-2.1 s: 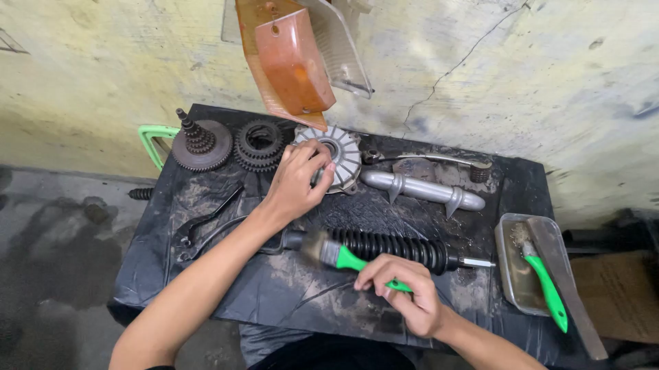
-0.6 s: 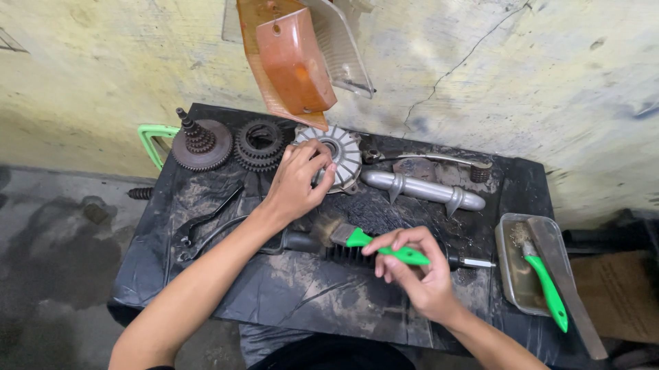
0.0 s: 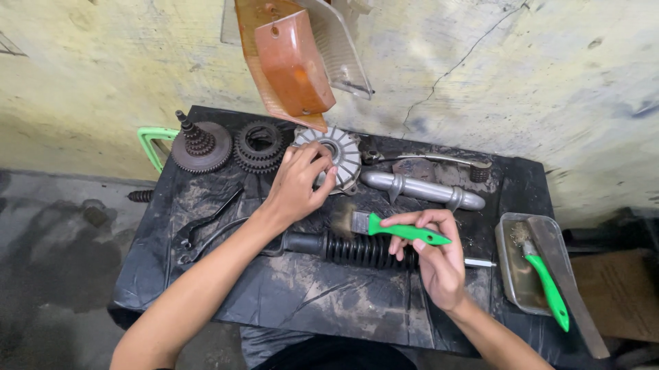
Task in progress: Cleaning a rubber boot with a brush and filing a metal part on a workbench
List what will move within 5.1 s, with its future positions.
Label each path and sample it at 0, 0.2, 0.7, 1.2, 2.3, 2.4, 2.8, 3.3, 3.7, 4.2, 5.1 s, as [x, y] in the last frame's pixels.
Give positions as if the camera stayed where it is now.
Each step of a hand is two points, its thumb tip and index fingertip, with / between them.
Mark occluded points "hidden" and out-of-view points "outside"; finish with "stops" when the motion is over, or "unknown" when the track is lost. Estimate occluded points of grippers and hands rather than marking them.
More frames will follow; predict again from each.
green-handled paintbrush: [389, 226] [386, 243] [397, 231] [379, 250] [388, 232] [414, 231] [399, 238] [431, 226] [468, 229] [411, 216] [447, 216]
right hand: [417, 239]/[422, 231] [419, 237]/[421, 229] [427, 231]/[431, 226] [410, 244]/[410, 241] [419, 230]/[415, 222] [448, 218]/[444, 215] [425, 234]/[426, 226] [465, 211]/[470, 206] [488, 200]/[501, 195] [430, 203]/[439, 198] [462, 194]/[472, 192]

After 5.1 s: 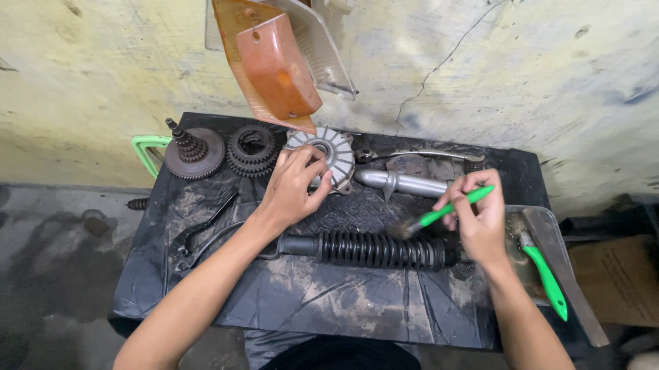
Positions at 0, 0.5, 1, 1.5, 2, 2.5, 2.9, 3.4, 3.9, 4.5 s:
green-handled paintbrush: [441, 212] [424, 218] [484, 213] [440, 213] [387, 218] [446, 234] [484, 231] [476, 230] [482, 230] [445, 236]
right hand: [455, 190]/[465, 187] [444, 197]/[449, 189] [505, 189]/[521, 182] [450, 194]/[463, 190] [413, 221]/[418, 216] [465, 210]/[477, 200] [507, 211]/[522, 203] [496, 204]/[505, 197] [517, 191]/[517, 192] [457, 234]/[473, 217]

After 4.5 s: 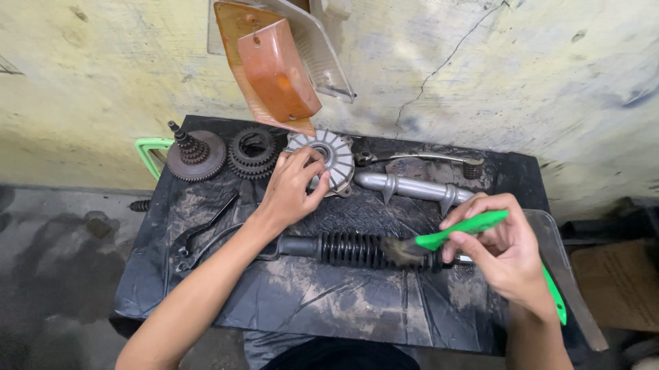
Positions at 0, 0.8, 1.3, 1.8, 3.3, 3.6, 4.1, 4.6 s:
green-handled paintbrush: [444, 237] [428, 226] [400, 218] [445, 218] [386, 224] [432, 218] [432, 200] [410, 227]
right hand: [456, 235]/[472, 219] [432, 199]/[439, 184] [416, 199]/[417, 190] [453, 187]/[466, 175] [401, 216]/[408, 215] [442, 195]/[453, 194] [449, 182]/[459, 181] [421, 213]/[431, 213]

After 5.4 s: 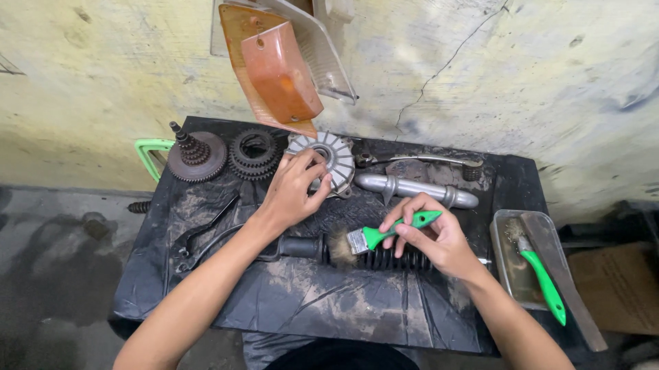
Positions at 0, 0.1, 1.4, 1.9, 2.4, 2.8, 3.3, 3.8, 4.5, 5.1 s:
green-handled paintbrush: [385, 233] [404, 230] [455, 212] [476, 229] [531, 290] [480, 281] [465, 277] [463, 267] [485, 258] [383, 244]
black coil-spring shock absorber: [369, 254] [369, 254] [369, 254] [369, 254] [369, 254] [367, 264] [366, 271] [369, 256] [376, 255] [378, 266]
left hand: [331, 175]/[320, 183] [331, 176]/[319, 184] [330, 173]/[318, 181] [289, 156]/[281, 165] [265, 284]/[270, 261] [284, 279]/[284, 242] [281, 287]/[285, 251] [282, 263]/[287, 237] [290, 259]/[293, 243] [285, 274]/[293, 236]
right hand: [401, 226]/[408, 226] [418, 216]/[425, 214] [459, 190]/[470, 193] [485, 221]/[491, 214] [520, 298]/[497, 278] [458, 286]/[446, 256] [454, 301]/[451, 273] [451, 287]/[454, 260] [469, 272]/[467, 247] [391, 246]/[386, 242]

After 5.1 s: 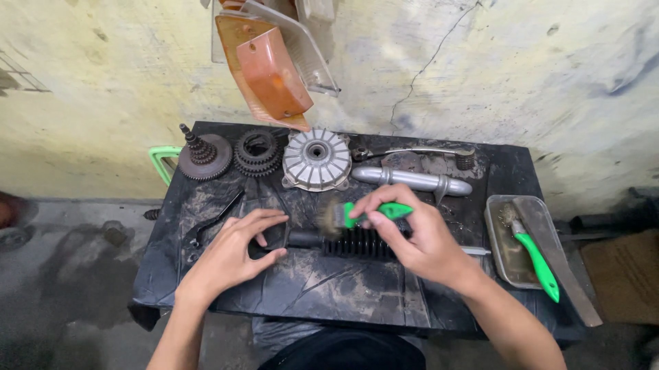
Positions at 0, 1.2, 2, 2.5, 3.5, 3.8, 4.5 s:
green-handled paintbrush: [364, 214] [338, 225] [416, 184] [423, 193] [341, 222] [359, 211] [368, 202]
left hand: [283, 255]/[290, 220] [321, 148]/[326, 150] [321, 151]/[327, 155] [326, 153]/[331, 157] [315, 151]/[322, 158] [316, 153]/[323, 160] [327, 161]/[328, 167]
right hand: [371, 215]/[366, 212] [356, 219]/[350, 221] [443, 157]/[436, 160] [455, 167]/[446, 169] [357, 207]/[351, 215] [382, 189]/[377, 198] [394, 179]/[388, 183]

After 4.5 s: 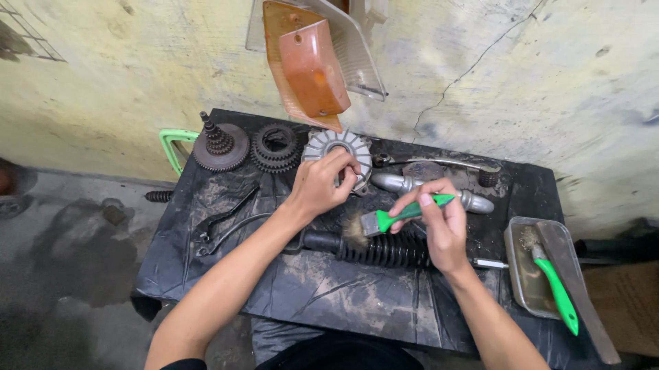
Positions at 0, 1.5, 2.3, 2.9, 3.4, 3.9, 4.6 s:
green-handled paintbrush: [396, 216] [426, 212] [450, 223] [463, 232] [473, 221] [461, 232] [459, 248]
right hand: [428, 195]/[420, 198] [455, 195]/[454, 191] [466, 198]/[474, 193] [473, 203]/[476, 193] [493, 193]/[498, 184] [472, 203]/[472, 194] [458, 222]/[459, 219]

